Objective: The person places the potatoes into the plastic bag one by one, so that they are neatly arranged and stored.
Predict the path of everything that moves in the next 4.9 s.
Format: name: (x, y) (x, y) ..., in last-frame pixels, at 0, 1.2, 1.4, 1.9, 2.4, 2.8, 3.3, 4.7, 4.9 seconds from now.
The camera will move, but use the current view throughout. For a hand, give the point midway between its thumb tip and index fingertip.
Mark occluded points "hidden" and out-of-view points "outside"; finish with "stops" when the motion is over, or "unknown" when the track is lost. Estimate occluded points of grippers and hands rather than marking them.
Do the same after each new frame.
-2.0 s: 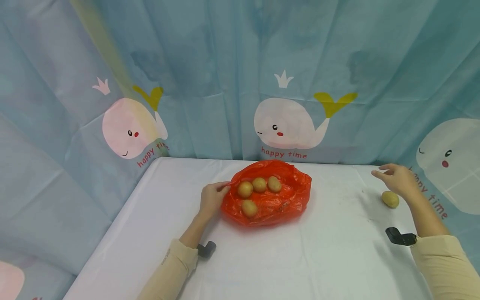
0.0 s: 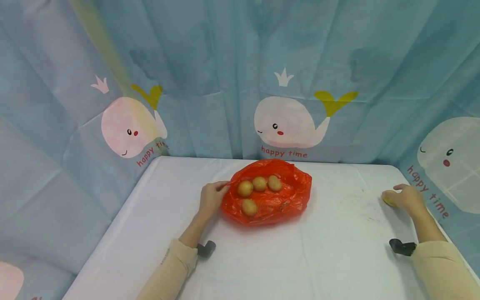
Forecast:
small yellow potato: (390, 198) (391, 198) (391, 198) (390, 198) (389, 197) (385, 195) (379, 189) (364, 178) (359, 178)
right hand: (391, 192) (391, 194) (392, 195) (393, 195) (390, 193) (385, 190) (379, 186) (361, 173) (355, 174)

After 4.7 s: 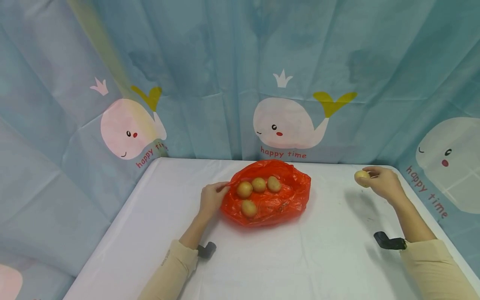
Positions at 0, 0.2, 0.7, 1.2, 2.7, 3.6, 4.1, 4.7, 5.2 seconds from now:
small yellow potato: (363, 178) (358, 178) (347, 178) (336, 176) (298, 177) (278, 187) (268, 195) (264, 201) (263, 202)
right hand: (360, 174) (354, 174) (343, 174) (330, 174) (292, 176) (271, 186) (259, 196) (254, 201) (253, 201)

